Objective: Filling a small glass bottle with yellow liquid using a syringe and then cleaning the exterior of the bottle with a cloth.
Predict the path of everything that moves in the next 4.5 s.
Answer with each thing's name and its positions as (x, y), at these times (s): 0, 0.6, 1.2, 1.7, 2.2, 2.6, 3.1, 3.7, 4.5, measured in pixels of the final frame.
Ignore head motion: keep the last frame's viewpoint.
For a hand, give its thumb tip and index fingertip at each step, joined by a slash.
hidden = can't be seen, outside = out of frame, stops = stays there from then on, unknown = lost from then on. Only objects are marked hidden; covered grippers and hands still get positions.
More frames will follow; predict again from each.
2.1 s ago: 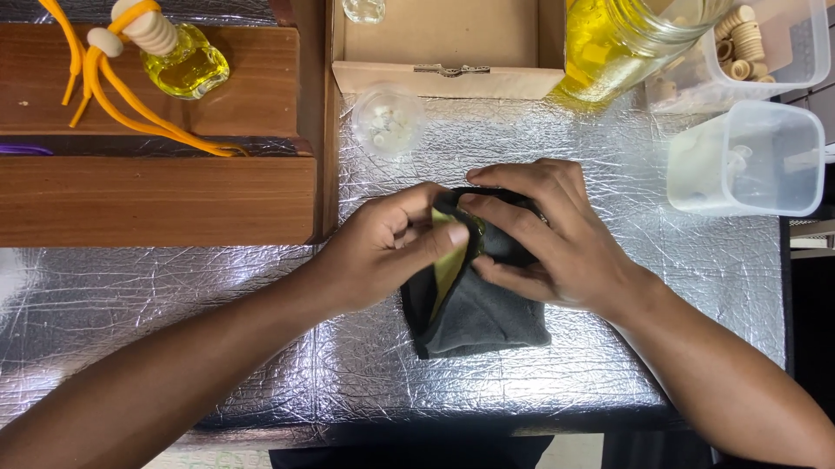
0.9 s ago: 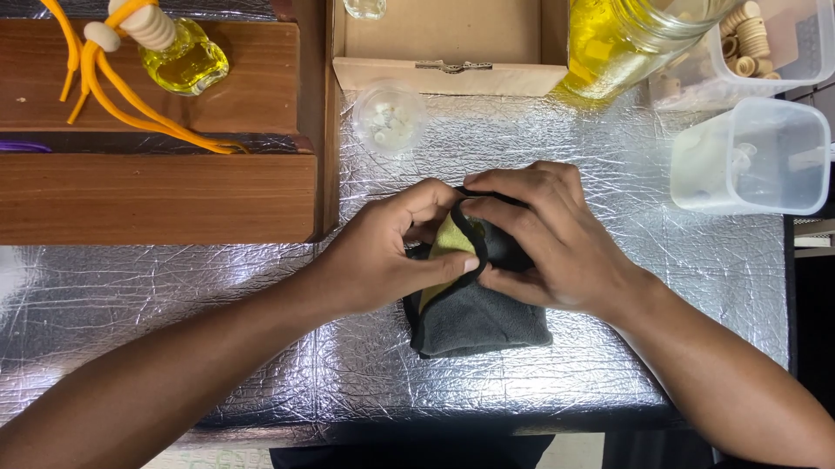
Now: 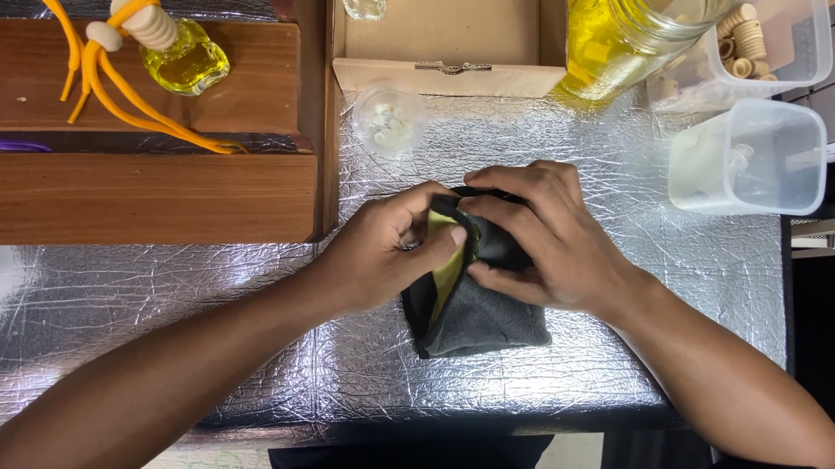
left hand: (460, 237)/(461, 235) (472, 251)/(475, 226) (456, 232)/(472, 228) (460, 238)/(473, 213) (467, 247)/(473, 224) (453, 237)/(468, 223) (467, 266)/(488, 220) (468, 271)/(480, 234) (474, 271)/(481, 245)
right hand: (462, 270)/(470, 208) (470, 278)/(474, 211) (461, 268)/(469, 211) (469, 254)/(477, 202) (471, 263)/(483, 204) (472, 269)/(469, 204) (464, 278)/(478, 214) stops

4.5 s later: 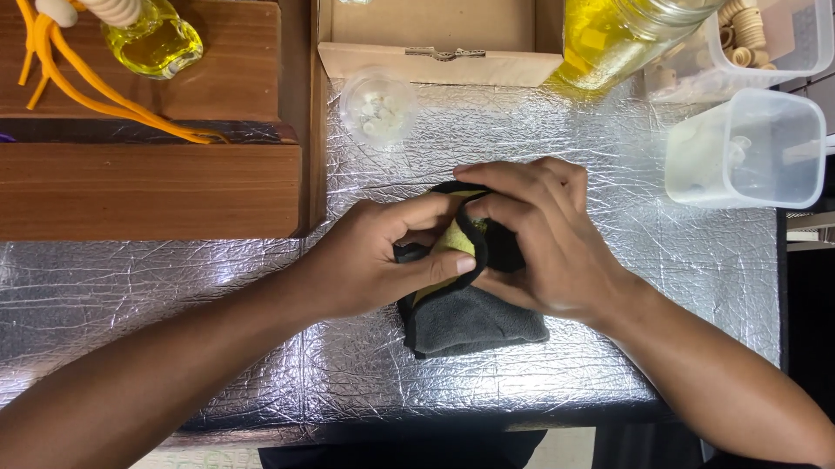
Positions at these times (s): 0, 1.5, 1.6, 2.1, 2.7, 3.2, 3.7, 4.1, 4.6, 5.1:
small glass bottle of yellow liquid: (476, 228) (459, 227) (458, 229) (467, 239) (464, 237) (472, 236) (472, 234) hidden hidden hidden
left hand: (468, 268)/(475, 241) (461, 249)/(468, 224) (461, 258)/(462, 225) (450, 229)/(471, 212) (449, 228)/(463, 212) (456, 246)/(468, 217) (461, 248)/(457, 193) (472, 267)/(470, 182) (473, 277)/(460, 193) (471, 267)/(465, 191)
right hand: (452, 273)/(472, 210) (454, 266)/(462, 206) (454, 263)/(462, 206) (448, 260)/(461, 207) (447, 260)/(461, 210) (457, 256)/(477, 208) (458, 260)/(473, 204) (455, 258)/(460, 211) stops

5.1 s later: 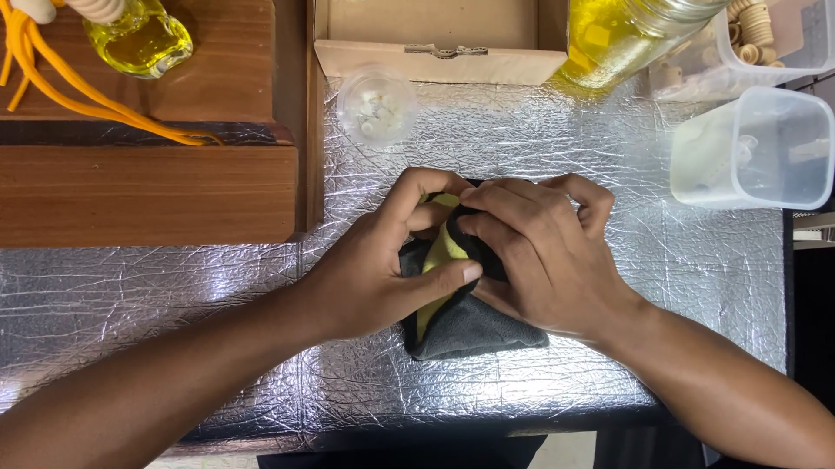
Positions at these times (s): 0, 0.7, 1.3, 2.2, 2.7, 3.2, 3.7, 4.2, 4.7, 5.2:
left hand: (475, 273)/(469, 193) (471, 263)/(477, 204) (481, 282)/(467, 237) (469, 259)/(483, 219) (471, 256)/(477, 227) (473, 266)/(471, 225) (466, 243)/(470, 228) (465, 249)/(465, 238) (467, 254)/(468, 231) (468, 271)/(462, 227)
right hand: (453, 261)/(469, 216) (451, 258)/(468, 221) (459, 271)/(485, 209) (459, 277)/(469, 221) (456, 260)/(469, 211) (459, 267)/(476, 199) (460, 273)/(465, 198) (465, 287)/(474, 202) (462, 283)/(471, 210) (461, 285)/(464, 216)

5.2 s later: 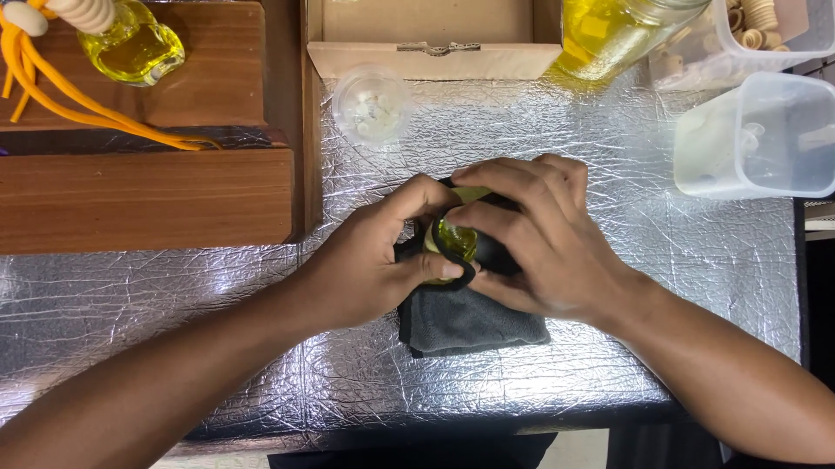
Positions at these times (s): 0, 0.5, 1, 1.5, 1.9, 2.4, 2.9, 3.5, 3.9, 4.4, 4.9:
small glass bottle of yellow liquid: (457, 237) (452, 231) (474, 244) (471, 246) (454, 245) (469, 242) (468, 236) (467, 235) (469, 229) stops
left hand: (463, 268)/(457, 224) (452, 250)/(453, 221) (460, 258)/(469, 222) (468, 273)/(482, 211) (459, 285)/(464, 229) (462, 275)/(477, 209) (459, 275)/(481, 235) (463, 282)/(478, 232) (457, 270)/(476, 248) (453, 256)/(477, 237) (455, 248)/(468, 248)
right hand: (457, 282)/(458, 213) (456, 256)/(453, 206) (457, 272)/(474, 215) (461, 285)/(476, 228) (451, 288)/(464, 229) (452, 287)/(478, 219) (450, 292)/(473, 211) (453, 303)/(471, 215) (463, 268)/(473, 194) stops

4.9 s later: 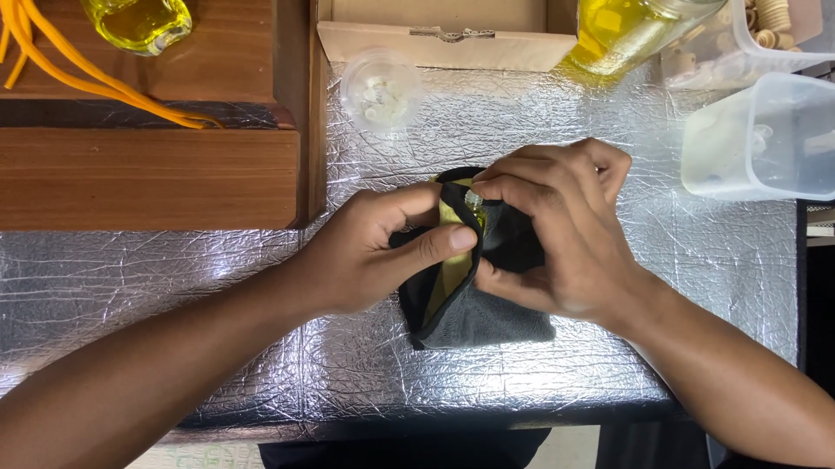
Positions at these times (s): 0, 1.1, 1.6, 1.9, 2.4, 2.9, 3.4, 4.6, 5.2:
small glass bottle of yellow liquid: (476, 218) hidden hidden (465, 262) (465, 255) (474, 256) (472, 235) (481, 229) (482, 231)
left hand: (465, 239)/(477, 240) (464, 252)/(472, 242) (458, 256)/(456, 231) (458, 238)/(467, 218) (455, 228)/(473, 209) (458, 239)/(451, 223) (450, 223)/(474, 203) (450, 228)/(458, 228) (453, 241)/(463, 222)
right hand: (465, 263)/(483, 185) (453, 258)/(469, 213) (457, 273)/(465, 218) (457, 270)/(464, 211) (456, 263)/(463, 205) (453, 284)/(470, 214) (448, 260)/(470, 188) (461, 247)/(488, 179) (465, 258)/(493, 181)

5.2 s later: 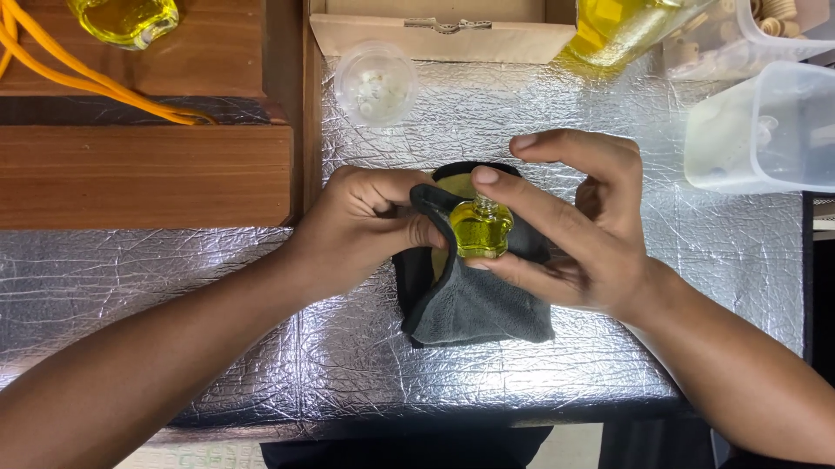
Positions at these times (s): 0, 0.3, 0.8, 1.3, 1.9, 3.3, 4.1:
small glass bottle of yellow liquid: (480, 228) (467, 215) (467, 209) (474, 221) (471, 216) (471, 226) (474, 222)
left hand: (451, 238)/(461, 219) (468, 247)/(486, 208) (468, 242)/(478, 198) (449, 222)/(474, 192) (458, 280)/(467, 213) (447, 241)/(477, 212) (452, 225)/(479, 200)
right hand: (463, 255)/(491, 176) (458, 239)/(467, 182) (460, 255)/(472, 174) (458, 263)/(481, 175) (466, 268)/(468, 185) (463, 255)/(480, 175) (458, 242)/(472, 182)

